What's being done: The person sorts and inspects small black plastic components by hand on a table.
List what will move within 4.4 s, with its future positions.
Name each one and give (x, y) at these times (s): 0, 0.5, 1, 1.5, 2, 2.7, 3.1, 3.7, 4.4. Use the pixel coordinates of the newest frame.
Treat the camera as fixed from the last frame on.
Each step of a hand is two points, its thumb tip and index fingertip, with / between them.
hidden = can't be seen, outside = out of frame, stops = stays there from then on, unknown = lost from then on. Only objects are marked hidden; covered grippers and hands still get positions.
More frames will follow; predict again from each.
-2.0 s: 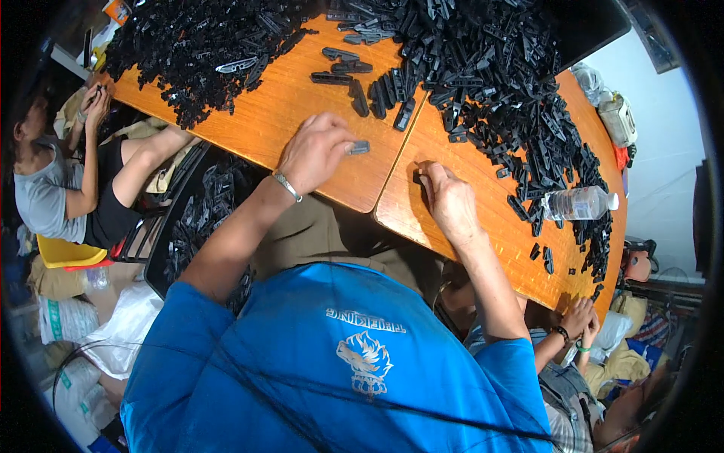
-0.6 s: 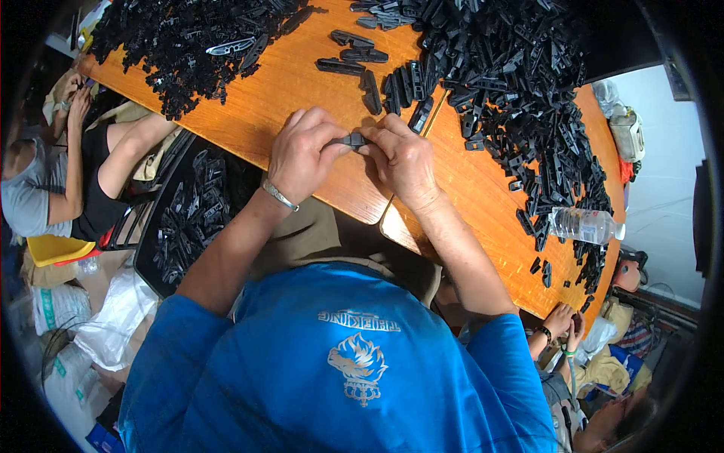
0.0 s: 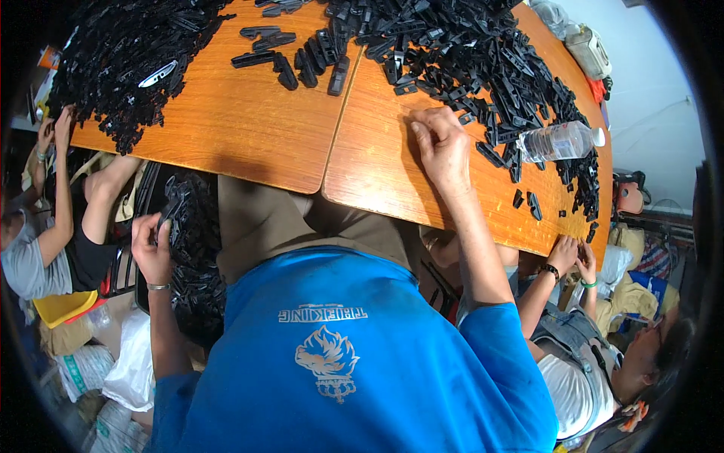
long black plastic clip: (285, 71) (285, 71) (282, 75) (279, 112) (262, 128) (249, 137) hidden hidden hidden
short black plastic clip piece: hidden hidden (383, 112) (352, 138) (300, 122) (264, 133) hidden hidden hidden
long black plastic clip: (305, 68) (305, 68) (305, 68) (305, 68) (305, 68) (305, 68) (305, 68) (299, 80) (284, 112)
short black plastic clip piece: hidden hidden hidden hidden hidden hidden (406, 80) (405, 105) (348, 120)
left hand: (167, 227)/(161, 218) (205, 173)/(208, 161) (271, 74)/(277, 63) (281, 118)/(275, 89) (258, 135)/(253, 118) (242, 147)/(236, 138) (184, 161)/(184, 146) (293, 87)/(298, 69) (277, 119)/(273, 109)
right hand: (413, 124)/(411, 116) (405, 101)/(403, 96) (378, 118)/(375, 103) (357, 149)/(356, 132) (304, 134)/(301, 117) (276, 138)/(274, 126) (402, 86)/(404, 76) (391, 114)/(399, 104) (346, 131)/(348, 115)

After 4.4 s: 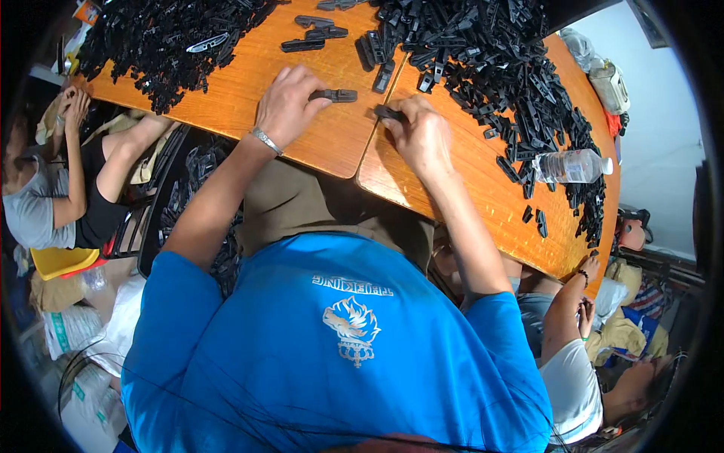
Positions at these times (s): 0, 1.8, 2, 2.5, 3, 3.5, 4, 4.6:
long black plastic clip: (384, 77) (379, 86) (365, 112) (348, 109) (351, 107) (234, 158) hidden hidden
short black plastic clip piece: hidden (427, 98) (430, 102) (372, 108) (367, 108) (246, 154) hidden hidden
long black plastic clip: (364, 54) (364, 54) (364, 54) (364, 54) (364, 54) (364, 54) (362, 46) (342, 81)
short black plastic clip piece: hidden hidden hidden (428, 93) (428, 93) (423, 94) (418, 95) (403, 122)
left hand: (324, 102)/(322, 92) (373, 89)/(377, 87) (357, 114)/(362, 102) (344, 116)/(342, 103) (345, 112)/(343, 100) (226, 161)/(227, 150) (360, 60)/(356, 44) (322, 76)/(320, 67)
right hand: (387, 124)/(391, 110) (431, 107)/(433, 90) (426, 110)/(432, 94) (380, 115)/(380, 100) (378, 112)/(374, 94) (399, 111)/(406, 99) (414, 104)/(415, 84) (406, 133)/(406, 121)

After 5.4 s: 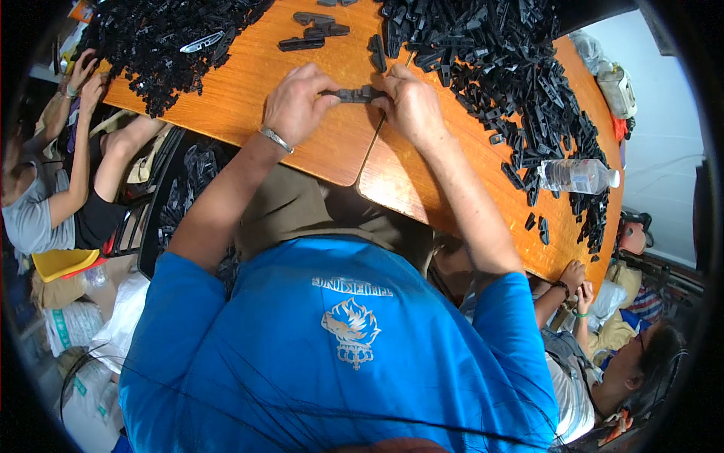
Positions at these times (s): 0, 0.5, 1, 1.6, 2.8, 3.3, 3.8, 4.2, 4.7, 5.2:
long black plastic clip: (343, 95) (306, 131) hidden hidden hidden hidden hidden hidden hidden hidden
short black plastic clip piece: (372, 93) (322, 135) hidden hidden hidden hidden hidden hidden hidden hidden
long black plastic clip: (378, 53) (378, 53) (378, 53) (373, 83) (344, 103) (336, 109) (336, 118) (324, 125) stops
short black plastic clip piece: hidden hidden (443, 67) (432, 95) (379, 111) (377, 112) (374, 114) (373, 118) (362, 121) (357, 119)
left hand: (334, 99)/(333, 87) (292, 136)/(291, 126) (321, 74)/(331, 59) (362, 87)/(369, 72) (353, 111)/(343, 86) (358, 119)/(345, 105) (349, 109)/(328, 105) (321, 124)/(318, 109) (312, 126)/(311, 110) (313, 127)/(311, 113)
right hand: (375, 103)/(376, 86) (365, 128)/(367, 114) (437, 74)/(447, 66) (430, 104)/(439, 93) (376, 122)/(386, 112) (373, 124)/(383, 113) (369, 126)/(378, 116) (370, 130)/(377, 119) (363, 133)/(367, 117) (360, 128)/(361, 112)

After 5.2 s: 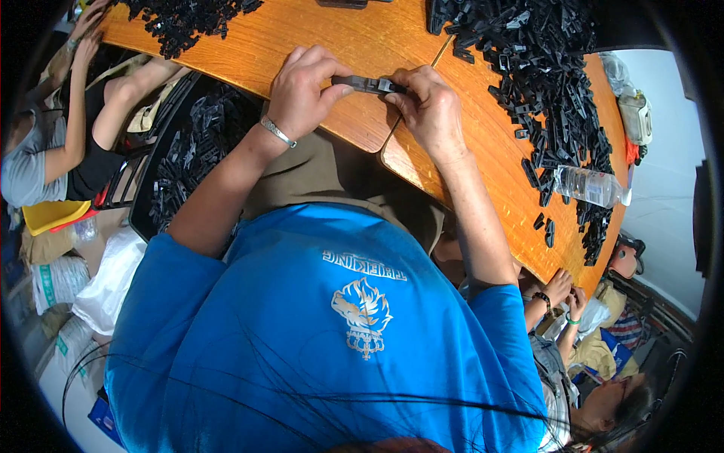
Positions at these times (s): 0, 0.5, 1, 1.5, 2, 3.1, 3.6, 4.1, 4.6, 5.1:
short black plastic clip piece: (390, 87) (387, 79) (390, 81) (391, 82) (377, 78) hidden hidden hidden hidden hidden
long black plastic clip: (343, 2) (343, 2) (343, 2) (343, 2) (343, 2) (343, 2) (341, 14) (351, 51) (359, 72) (349, 71)
short black plastic clip piece: hidden hidden hidden hidden hidden (459, 65) (394, 94) (395, 93) (396, 92) (383, 77)
left hand: (342, 88)/(343, 73) (345, 87)/(345, 75) (347, 87)/(347, 73) (348, 88)/(348, 76) (355, 87)/(353, 78) (208, 90)/(205, 74) (334, 17)/(331, 11) (341, 73)/(346, 61) (343, 65)/(361, 55) (340, 76)/(338, 64)
right hand: (392, 98)/(396, 81) (390, 89)/(388, 73) (394, 90)/(388, 75) (397, 92)/(393, 76) (379, 88)/(380, 71) (460, 70)/(463, 66) (394, 98)/(399, 86) (389, 102)/(392, 88) (397, 103)/(401, 86) (381, 89)/(384, 75)

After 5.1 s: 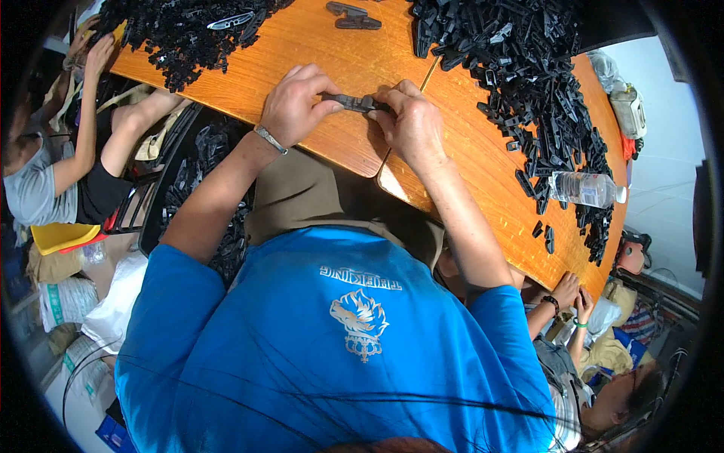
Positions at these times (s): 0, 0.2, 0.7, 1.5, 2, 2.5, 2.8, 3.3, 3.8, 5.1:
long black plastic clip: (343, 101) (345, 104) (273, 123) hidden hidden hidden hidden hidden hidden hidden
short black plastic clip piece: (374, 104) (374, 105) (285, 124) hidden hidden hidden hidden hidden hidden hidden
long black plastic clip: (358, 23) (358, 23) (358, 23) (361, 24) (368, 70) (369, 86) (369, 94) (370, 106) (371, 107) hidden
short black plastic clip piece: hidden hidden hidden (471, 100) (419, 131) (418, 123) (403, 101) (405, 110) (402, 109) hidden
short black plastic clip piece: hidden hidden hidden hidden (475, 124) (475, 124) (475, 124) (475, 124) (475, 124) (461, 128)
left hand: (335, 106)/(332, 94) (338, 106)/(335, 95) (259, 131)/(258, 123) (353, 30)/(351, 16) (356, 61)/(369, 50) (357, 89)/(359, 76) (375, 107)/(377, 89) (356, 107)/(356, 96) (360, 110)/(361, 97) (396, 54)/(389, 32)
right hand: (374, 115)/(376, 102) (376, 117)/(375, 101) (411, 112)/(412, 105) (459, 105)/(469, 96) (409, 137)/(417, 125) (414, 134)/(420, 119) (398, 114)/(407, 95) (399, 121)/(406, 107) (401, 120)/(408, 103) (449, 136)/(455, 125)

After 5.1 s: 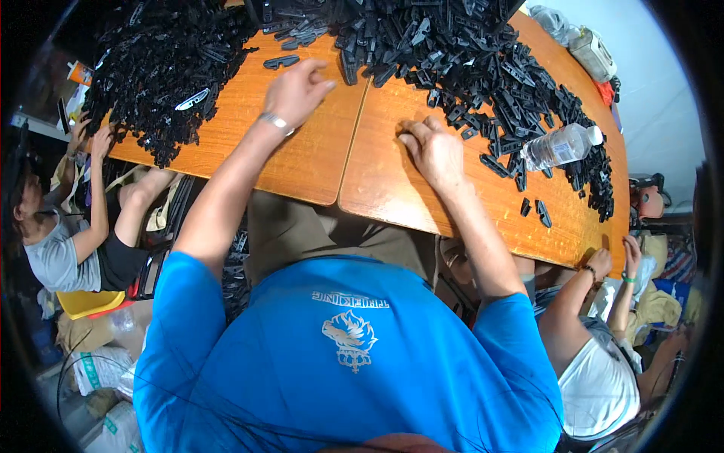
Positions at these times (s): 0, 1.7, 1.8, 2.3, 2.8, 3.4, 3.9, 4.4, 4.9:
long black plastic clip: (348, 67) (337, 116) (337, 117) (337, 115) (337, 113) (341, 121) (340, 129) (317, 146) hidden
short black plastic clip piece: (409, 131) (386, 142) (376, 145) (368, 145) (365, 138) (370, 129) (364, 126) (330, 146) hidden
left hand: (332, 85)/(322, 68) (325, 122)/(325, 112) (325, 124)/(325, 114) (328, 120)/(327, 110) (327, 119)/(326, 109) (333, 125)/(332, 115) (334, 132)/(333, 121) (310, 152)/(308, 142) (196, 226)/(192, 216)
right hand: (403, 142)/(406, 130) (383, 152)/(391, 140) (375, 153)/(381, 142) (369, 155)/(369, 142) (364, 149)/(369, 139) (368, 139)/(373, 127) (364, 134)/(368, 122) (356, 150)/(359, 140) (462, 130)/(471, 110)

